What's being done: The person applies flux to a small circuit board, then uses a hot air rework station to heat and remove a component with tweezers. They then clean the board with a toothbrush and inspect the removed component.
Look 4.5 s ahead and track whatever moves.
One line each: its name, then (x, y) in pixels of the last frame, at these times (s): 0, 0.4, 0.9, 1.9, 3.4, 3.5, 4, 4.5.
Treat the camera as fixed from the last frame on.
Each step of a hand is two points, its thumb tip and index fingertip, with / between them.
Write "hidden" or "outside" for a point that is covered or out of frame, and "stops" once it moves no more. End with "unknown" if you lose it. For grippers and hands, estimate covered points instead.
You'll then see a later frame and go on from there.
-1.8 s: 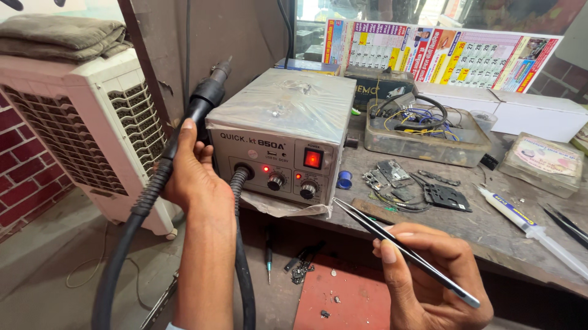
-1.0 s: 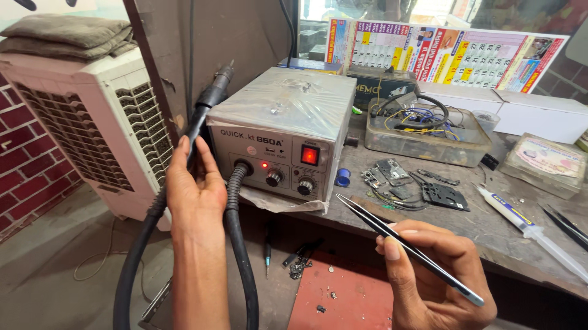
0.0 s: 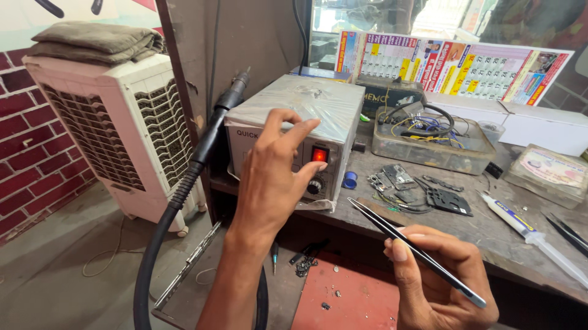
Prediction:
black and silver tweezers: (418, 252) (417, 252) (416, 250) (423, 251) outside outside outside outside
left hand: (326, 165)/(317, 118) (324, 168)/(320, 128) (325, 167)/(321, 132) (324, 180)/(324, 175) (457, 269)/(442, 241) (453, 276)/(445, 249) (456, 277)/(448, 255) (446, 290)/(444, 273)
right hand: (403, 241)/(417, 239) (402, 241)/(416, 239) (402, 239)/(416, 236) (408, 238)/(422, 241) (531, 320)/(547, 323) (525, 329)/(536, 326) outside outside

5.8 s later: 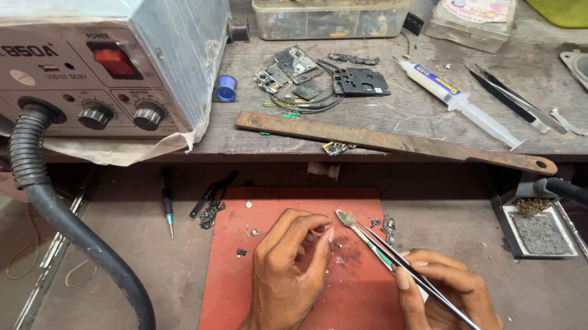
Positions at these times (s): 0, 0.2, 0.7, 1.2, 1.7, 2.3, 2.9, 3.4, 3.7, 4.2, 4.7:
black and silver tweezers: (419, 280) (418, 283) (408, 282) (396, 281) (397, 288) (406, 288) (405, 290) (403, 291) (391, 297) (374, 305) (375, 305)
left hand: (328, 233)/(327, 221) (330, 236)/(327, 218) (325, 234)/(326, 218) (321, 239)/(323, 209) (333, 247)/(335, 207) (334, 247)/(336, 207) (334, 246)/(334, 206) (332, 245)/(331, 205) (332, 245)/(332, 204) (330, 245)/(332, 204) (333, 253)/(341, 214)
right hand: (406, 268)/(427, 262) (405, 269)/(423, 265) (392, 266)/(407, 264) (378, 266)/(390, 266) (380, 273)/(393, 275) (387, 274)/(399, 270) (386, 276)/(398, 274) (384, 275)/(396, 271) (378, 289)/(388, 278) outside/(370, 312) (367, 316)/(367, 315)

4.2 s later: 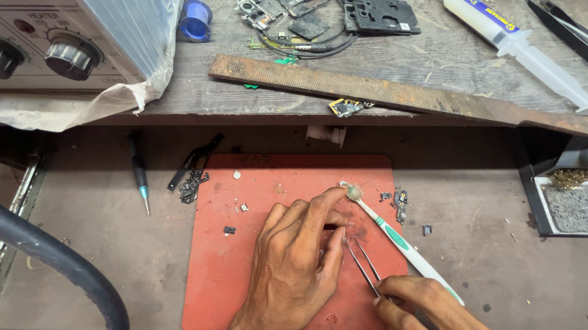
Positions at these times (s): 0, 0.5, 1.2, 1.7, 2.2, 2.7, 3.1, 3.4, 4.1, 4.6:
black and silver tweezers: (382, 295) (384, 296) (388, 299) (392, 301) (402, 296) (402, 287) (456, 258) (473, 222) (450, 153) (460, 149)
small black and gold circuit board: (349, 107) (349, 107) (349, 107) (349, 107) (349, 107) (349, 107) (349, 107) (349, 107) (348, 109) (346, 119)
left hand: (336, 233)/(340, 186) (339, 243)/(352, 198) (341, 246)/(351, 200) (340, 247)/(358, 208) (340, 243)/(347, 200) (339, 227)/(343, 208) (350, 148)/(324, 101) (354, 134)/(326, 91) (350, 119)/(326, 93) (340, 136)/(319, 107)
right hand: (389, 323)/(378, 303) (373, 307)/(375, 307) (383, 314)/(377, 298) (393, 319)/(387, 306) (401, 320)/(397, 300) (396, 293)/(401, 283) (437, 261)/(451, 239) (470, 212)/(450, 205) (497, 124)/(438, 143) (512, 120)/(442, 139)

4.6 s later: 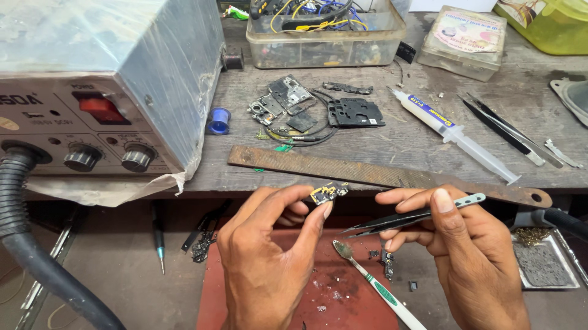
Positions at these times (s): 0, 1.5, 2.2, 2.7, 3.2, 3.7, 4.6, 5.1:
black and silver tweezers: (415, 216) (414, 267) (479, 292) outside outside outside outside outside
small black and gold circuit board: (329, 192) (372, 261) (416, 283) (459, 311) (491, 326) outside (497, 329) (503, 329)
left hand: (324, 209)/(307, 187) (364, 288)/(360, 250) (419, 311)/(418, 278) outside/(461, 310) outside/(486, 325) outside outside/(490, 324) outside/(499, 318)
right hand: (447, 196)/(403, 207) (407, 265)/(394, 262) (455, 289)/(450, 281) (504, 322)/(496, 301) outside outside outside outside

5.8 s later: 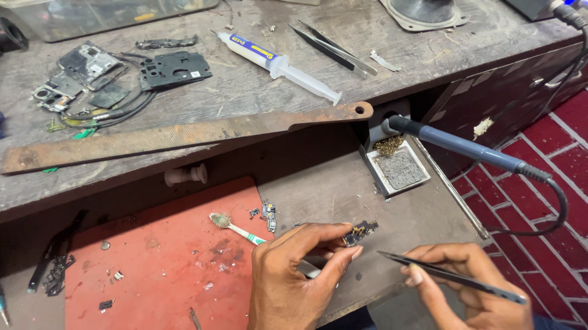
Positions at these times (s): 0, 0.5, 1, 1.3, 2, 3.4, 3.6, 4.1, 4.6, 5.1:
black and silver tweezers: (450, 276) (466, 282) (459, 287) (458, 286) (442, 281) (295, 256) (299, 253) (302, 251) (301, 225) (275, 218)
small black and gold circuit board: (360, 233) (380, 234) (374, 221) (371, 218) (292, 205) (179, 226) (184, 225) (186, 226) (200, 233) (217, 232)
left hand: (356, 252)/(348, 227) (377, 251)/(371, 229) (370, 237)/(363, 218) (368, 234)/(360, 215) (287, 224)/(278, 202) (179, 243)/(168, 222) (183, 242)/(173, 219) (183, 244)/(177, 221) (197, 257)/(184, 225) (200, 256)/(187, 224)
right hand: (425, 273)/(427, 258) (441, 280)/(444, 263) (437, 286)/(444, 272) (435, 287)/(442, 273) (417, 280)/(425, 266) (282, 271)/(289, 253) (286, 269)/(292, 250) (289, 268)/(295, 245) (284, 238)/(285, 223) (257, 222)/(241, 217)

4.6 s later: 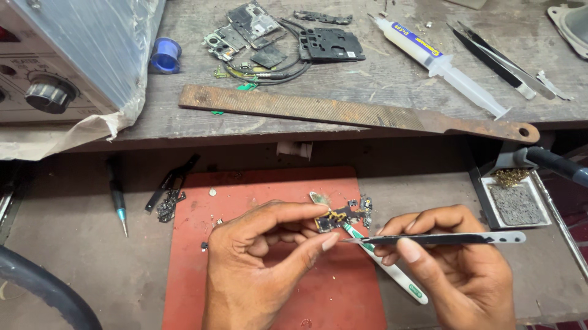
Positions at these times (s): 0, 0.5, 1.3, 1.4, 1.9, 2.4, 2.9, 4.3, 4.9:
black and silver tweezers: (434, 238) (412, 220) (398, 219) (398, 219) (402, 220) (404, 222) (406, 221) (403, 241) (361, 215)
small black and gold circuit board: (337, 218) (353, 222) (351, 220) (350, 220) (353, 222) (354, 223) (354, 225) (336, 209) (335, 207)
left hand: (329, 241)/(323, 205) (341, 242)/(337, 206) (336, 234)/(329, 203) (334, 233)/(328, 202) (338, 236)/(330, 204) (343, 239)/(332, 208) (342, 241)/(332, 209) (332, 230)/(325, 200) (327, 227)/(321, 194)
right hand: (409, 247)/(413, 231) (392, 222)/(370, 212) (383, 222)/(369, 216) (382, 223)/(369, 216) (384, 224)/(370, 216) (385, 225)/(370, 220) (385, 224)/(374, 215) (382, 237)/(391, 213) (352, 247)/(357, 221)

